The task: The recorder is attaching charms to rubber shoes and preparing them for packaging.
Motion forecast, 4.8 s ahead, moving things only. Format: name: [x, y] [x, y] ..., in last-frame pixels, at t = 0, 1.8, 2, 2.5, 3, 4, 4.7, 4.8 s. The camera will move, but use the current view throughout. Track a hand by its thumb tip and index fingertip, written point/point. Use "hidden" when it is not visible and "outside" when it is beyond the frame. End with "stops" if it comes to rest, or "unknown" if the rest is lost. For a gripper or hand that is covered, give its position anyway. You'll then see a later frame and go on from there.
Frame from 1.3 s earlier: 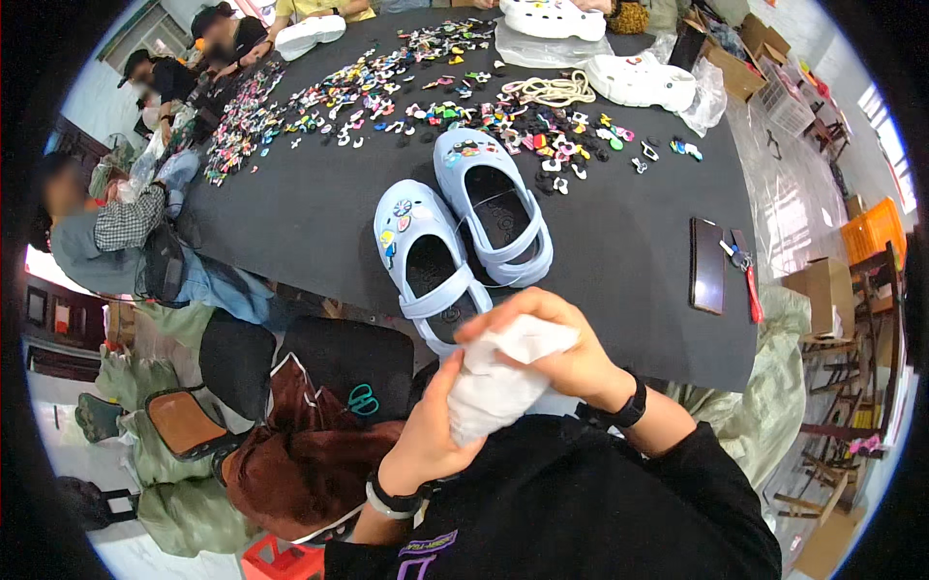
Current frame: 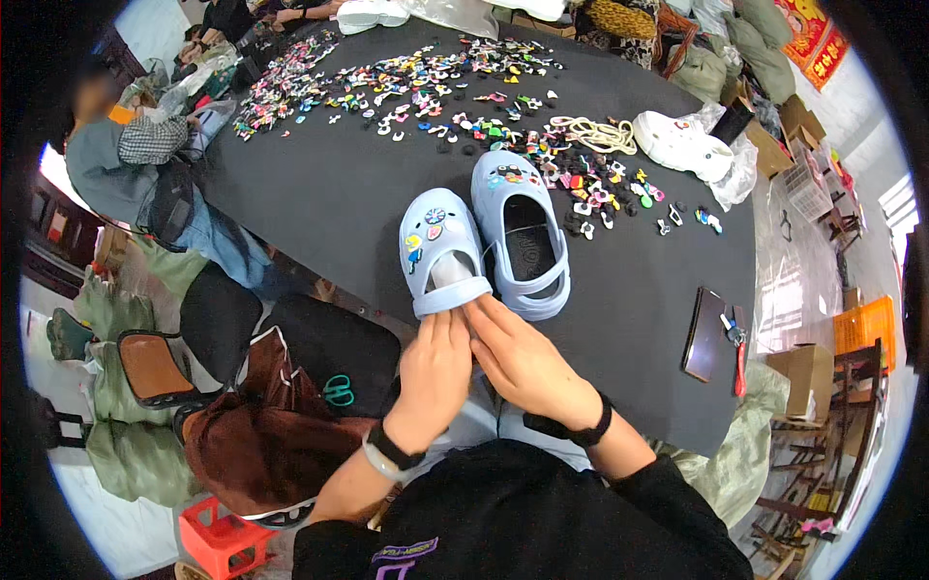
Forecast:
crumpled white stuffing paper: [450, 273] [428, 253] stops
teal-handled scissors: [334, 389] [360, 385] [387, 424] [437, 400] [427, 396] [339, 388] stops
thin plastic tag string: hidden [490, 333] [471, 328] [468, 349] [465, 361] hidden hidden hidden
left hand: [463, 348]/[459, 312] [364, 390]/[365, 380] [390, 445]/[388, 401] [444, 420]/[452, 388] [431, 406]/[440, 388] [392, 389]/[375, 362] [376, 512]/[396, 519] [403, 534]/[423, 540]
right hand: [474, 352]/[466, 307] [508, 348]/[502, 339] [496, 344]/[491, 337] [486, 370]/[486, 364] [483, 373]/[483, 366] [520, 454]/[522, 453] [420, 410]/[407, 395] [440, 396]/[427, 381]

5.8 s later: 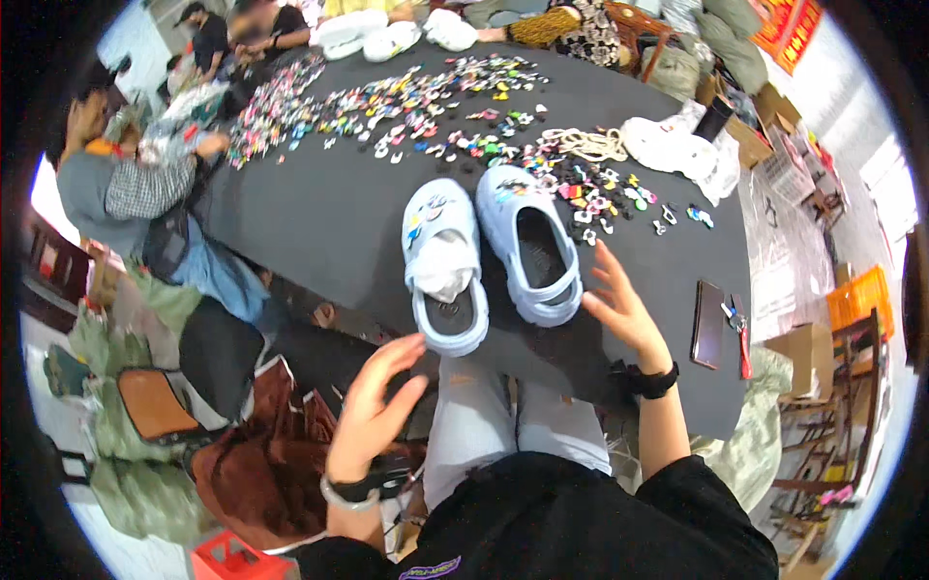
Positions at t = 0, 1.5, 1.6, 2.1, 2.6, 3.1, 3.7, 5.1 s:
light blue clog with ferris wheel charm: [444, 265] [463, 243] [463, 244] [487, 240] [482, 253] stops
light blue clog with game controller charm: [528, 244] [436, 322] [427, 316] [425, 296] [417, 287] [412, 277] [410, 279] [398, 260]
crumpled white stuffing paper: [444, 271] hidden [418, 232] [474, 198] [470, 214] stops
pink shoe charm: hidden hidden hidden hidden hidden [578, 231] [590, 275] [509, 271]
left hand: [417, 386]/[411, 344] [388, 274]/[413, 261] [389, 260]/[414, 246] [398, 242]/[399, 226] [396, 256]/[403, 238] [432, 331]/[376, 282] [419, 317]/[371, 278] [478, 329]/[476, 289]
right hand: [581, 299]/[599, 245] [514, 256]/[517, 215] [500, 260]/[508, 220] [527, 250]/[530, 246] [527, 288]/[535, 269] [575, 251]/[576, 231] [589, 285]/[571, 274] [512, 281]/[507, 265]

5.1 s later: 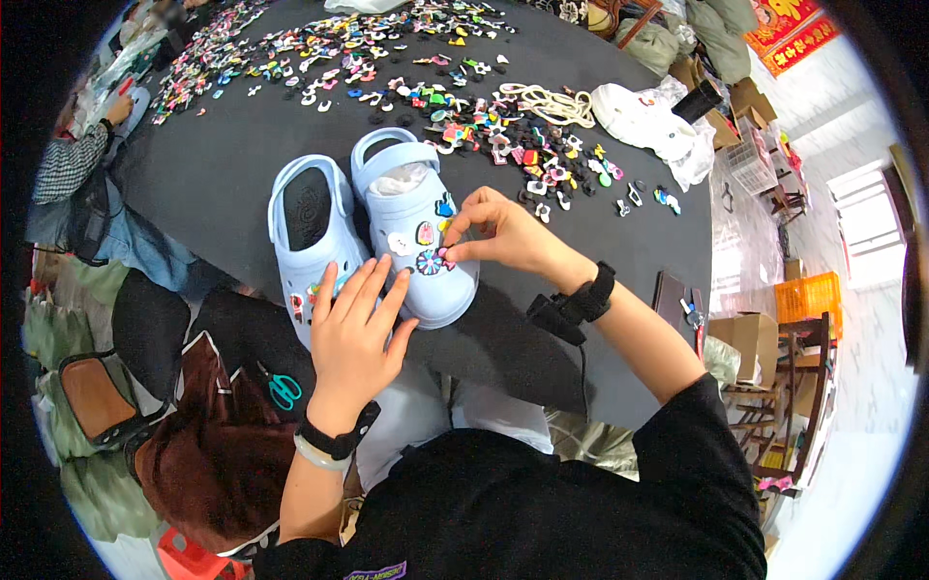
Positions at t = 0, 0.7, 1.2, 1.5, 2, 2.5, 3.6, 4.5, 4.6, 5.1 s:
light blue clog with game controller charm: [316, 244] [316, 244] [316, 244] [316, 244] [316, 244] [316, 244] [319, 244] [334, 258] [335, 258] [329, 251]
orange basketball shoe charm: hidden hidden hidden hidden hidden hidden [507, 162] [371, 289] [362, 291] [326, 302]
left hand: [408, 321]/[406, 276] [401, 318]/[399, 274] [401, 322]/[400, 277] [401, 325]/[400, 280] [395, 321]/[393, 274] [400, 317]/[400, 274] [407, 315]/[409, 280] [383, 354]/[293, 299] [385, 354]/[293, 298] [396, 349]/[306, 298]
right hand: [450, 264]/[445, 243] [448, 256]/[455, 248] [470, 298]/[463, 253] [480, 298]/[461, 256] [480, 292]/[465, 265] [516, 215]/[524, 202] [513, 172]/[500, 173] [379, 302]/[378, 284] [374, 300]/[372, 281] [338, 303]/[341, 291]

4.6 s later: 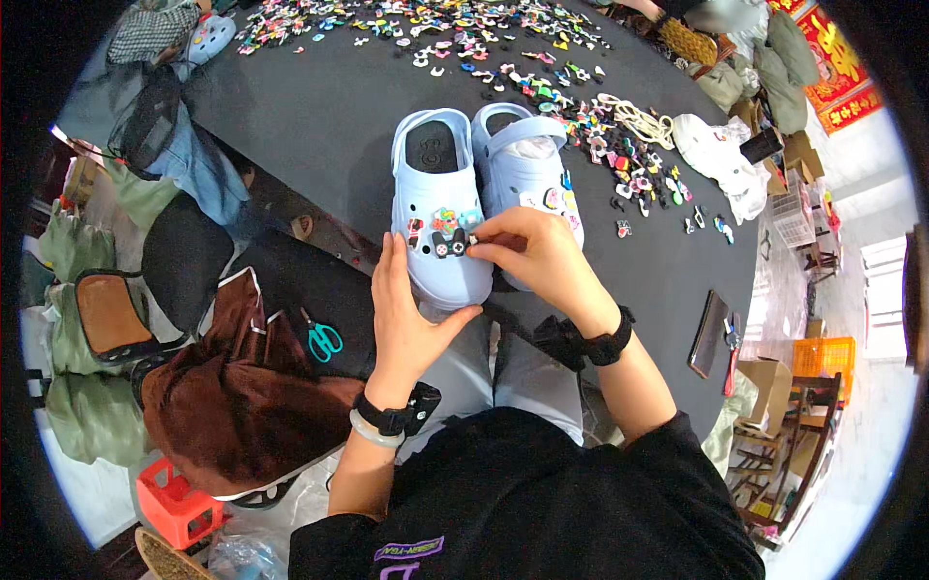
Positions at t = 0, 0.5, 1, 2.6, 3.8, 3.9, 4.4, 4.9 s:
light blue clog with game controller charm: [440, 209] [441, 200] [443, 205] [441, 215] [446, 234] stops
orange basketball shoe charm: [472, 242] [435, 244] [446, 240] [417, 234] [429, 264] [431, 266] [430, 263] [436, 268]
left hand: [469, 311]/[395, 235] [483, 307]/[409, 238] [439, 250]/[419, 210] [421, 238]/[400, 213] [434, 267]/[400, 221] [435, 267]/[401, 221] [437, 262]/[399, 218] [432, 268]/[408, 216]
right hand: [483, 252]/[483, 235] [448, 247]/[454, 237] [452, 248]/[468, 204] [435, 207]/[449, 155] [439, 249]/[437, 226] [439, 250]/[437, 227] [436, 245]/[436, 220] [438, 251]/[437, 236]

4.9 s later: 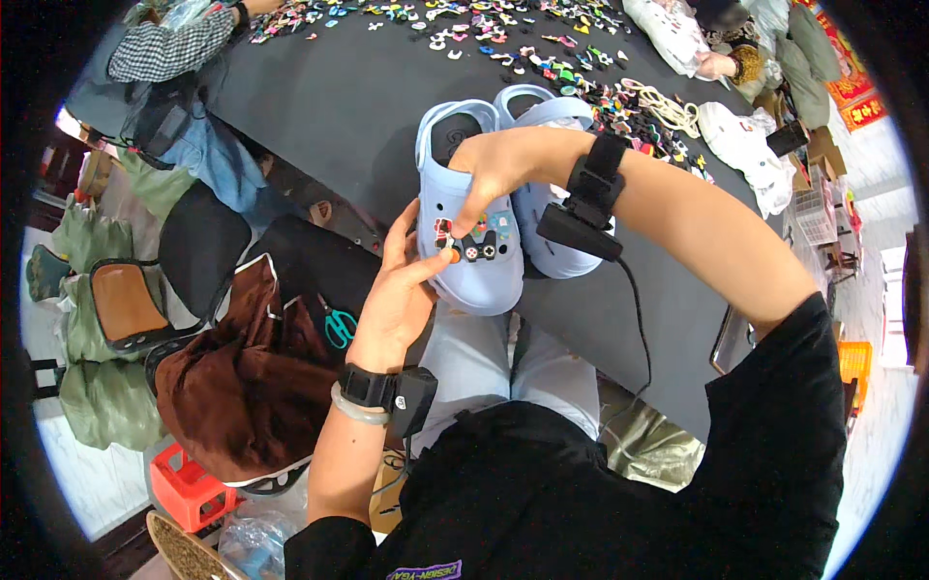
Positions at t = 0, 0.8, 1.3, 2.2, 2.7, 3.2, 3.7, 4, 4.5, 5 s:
light blue clog with game controller charm: [470, 215] [468, 214] [465, 215] [463, 211] [470, 206] [470, 206] [470, 206] [470, 206] [458, 206] [441, 205]
orange basketball shoe charm: [453, 254] [441, 250] [434, 246] [437, 253] [446, 251] [450, 252] [454, 253] [454, 253] [438, 247] [414, 247]
left hand: [448, 253]/[424, 200] [448, 260]/[431, 249] [434, 246]/[408, 222] [415, 238]/[406, 211] [449, 261]/[437, 243] [445, 263]/[433, 237] [443, 267]/[441, 249] [435, 255]/[437, 230] [460, 155]/[461, 99] [438, 134]/[438, 110]
right hand: [454, 236]/[454, 220] [449, 234]/[450, 203] [449, 229]/[447, 204] [436, 212]/[445, 186] [602, 322]/[598, 275] [606, 333]/[605, 300] [641, 307]/[640, 288] [637, 307]/[637, 288] [630, 311]/[632, 292] [624, 312]/[622, 297]

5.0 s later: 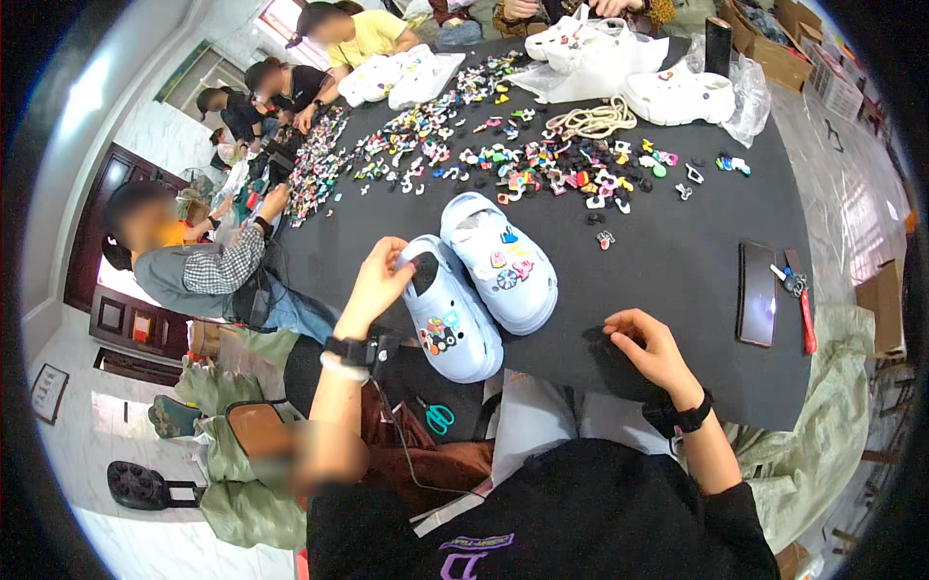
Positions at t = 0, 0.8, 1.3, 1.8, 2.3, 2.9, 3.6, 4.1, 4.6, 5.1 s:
light blue clog with ferris wheel charm: [501, 264] [501, 264] [510, 262] [512, 265] [500, 262] [510, 261] [381, 197] [301, 246] [325, 232] [325, 228]
light blue clog with game controller charm: [450, 310] [450, 290] [454, 300] [454, 300] [439, 290] [447, 291] [402, 257] [340, 269] [364, 255] [345, 247]
orange basketball shoe charm: [433, 348] [428, 318] [427, 318] [426, 318] [424, 318] [435, 318] [390, 263] hidden hidden hidden
left hand: [415, 269]/[410, 251] [437, 270]/[434, 240] [470, 257]/[464, 235] [490, 248]/[491, 223] [436, 217]/[427, 213] [454, 274]/[464, 234] [335, 228]/[366, 222] [306, 249]/[320, 233] [373, 302]/[350, 282] [367, 278]/[337, 263]
right hand: [615, 337]/[610, 323] [613, 343]/[608, 331] [610, 345]/[606, 334] [609, 345]/[605, 335] [609, 344]/[606, 335] [611, 344]/[607, 337] [613, 341]/[609, 335] [615, 346]/[611, 340] [618, 341]/[616, 338] [611, 365]/[607, 347]

